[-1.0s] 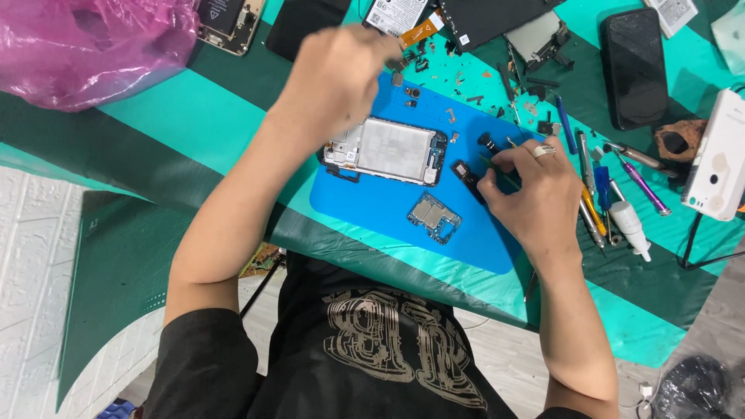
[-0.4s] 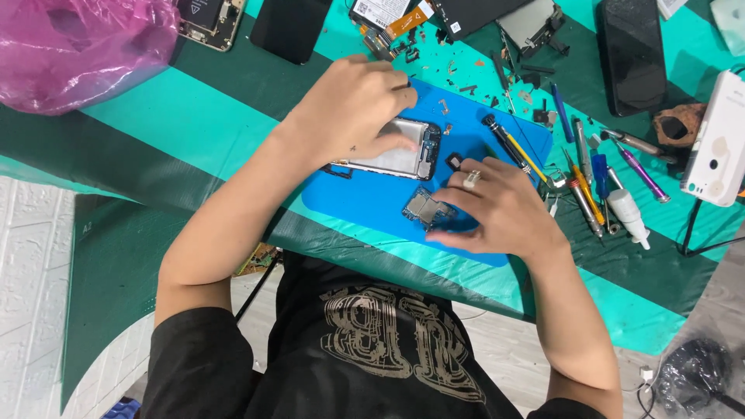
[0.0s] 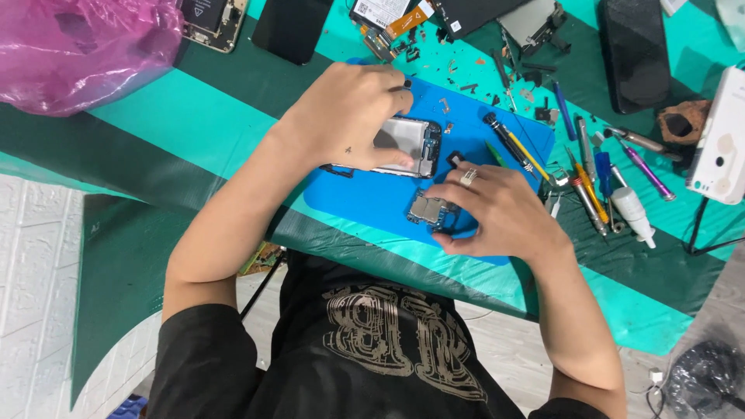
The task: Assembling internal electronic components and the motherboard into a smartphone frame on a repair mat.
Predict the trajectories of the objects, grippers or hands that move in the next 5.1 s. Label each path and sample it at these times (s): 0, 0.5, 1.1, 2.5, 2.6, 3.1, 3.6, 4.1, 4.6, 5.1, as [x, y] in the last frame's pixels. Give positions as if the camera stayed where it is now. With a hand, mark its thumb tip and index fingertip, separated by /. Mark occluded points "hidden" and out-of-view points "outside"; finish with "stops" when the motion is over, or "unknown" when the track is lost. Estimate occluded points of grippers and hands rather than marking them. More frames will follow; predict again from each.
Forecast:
smartphone frame with silver inner plate: [389, 147] [387, 149] [443, 146] [494, 107] [499, 102] [486, 106] [485, 109] [490, 118] [489, 114] [480, 116]
left hand: [413, 166]/[394, 112] [375, 173]/[389, 124] [418, 160]/[459, 111] [471, 177]/[462, 26] [474, 149]/[408, 17] [455, 151]/[471, 107] [452, 151]/[471, 85] [451, 158]/[476, 86] [452, 152]/[477, 82] [456, 150]/[472, 93]
right hand: [432, 230]/[427, 195] [434, 233]/[431, 197] [444, 176]/[502, 121] [464, 172]/[532, 142] [471, 166]/[538, 143] [476, 160]/[481, 160] [483, 164]/[483, 179] [475, 174]/[487, 189] [469, 169]/[478, 179] [464, 173]/[463, 174]

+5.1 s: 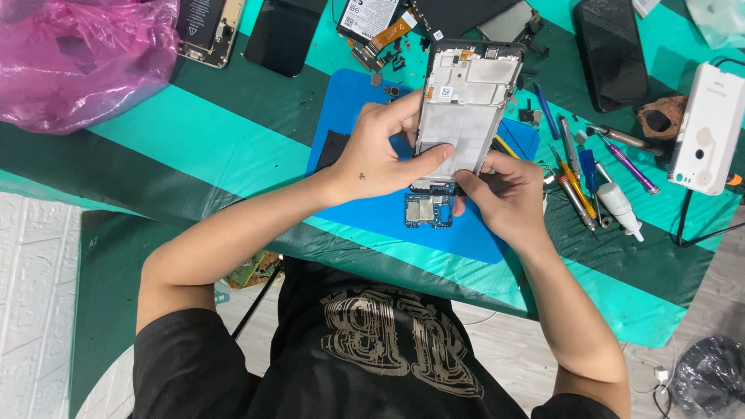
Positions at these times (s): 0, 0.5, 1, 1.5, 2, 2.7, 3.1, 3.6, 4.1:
smartphone frame with silver inner plate: [464, 116] [455, 121] [443, 137] [431, 147] [432, 146] [440, 142] stops
left hand: [443, 150]/[455, 95] [444, 137]/[453, 98] [440, 128]/[447, 112] [434, 121]/[442, 117] [426, 115]/[425, 134] [434, 130]/[432, 132] [434, 136]/[444, 120] [432, 135]/[445, 111] [436, 139]/[448, 101]
right hand: [453, 173]/[452, 174] [445, 179]/[443, 178] [434, 190]/[431, 192] [429, 196]/[429, 204] [433, 196]/[429, 196] [434, 189]/[436, 154] [432, 186]/[435, 149] [434, 192]/[436, 167] [433, 187]/[435, 165]

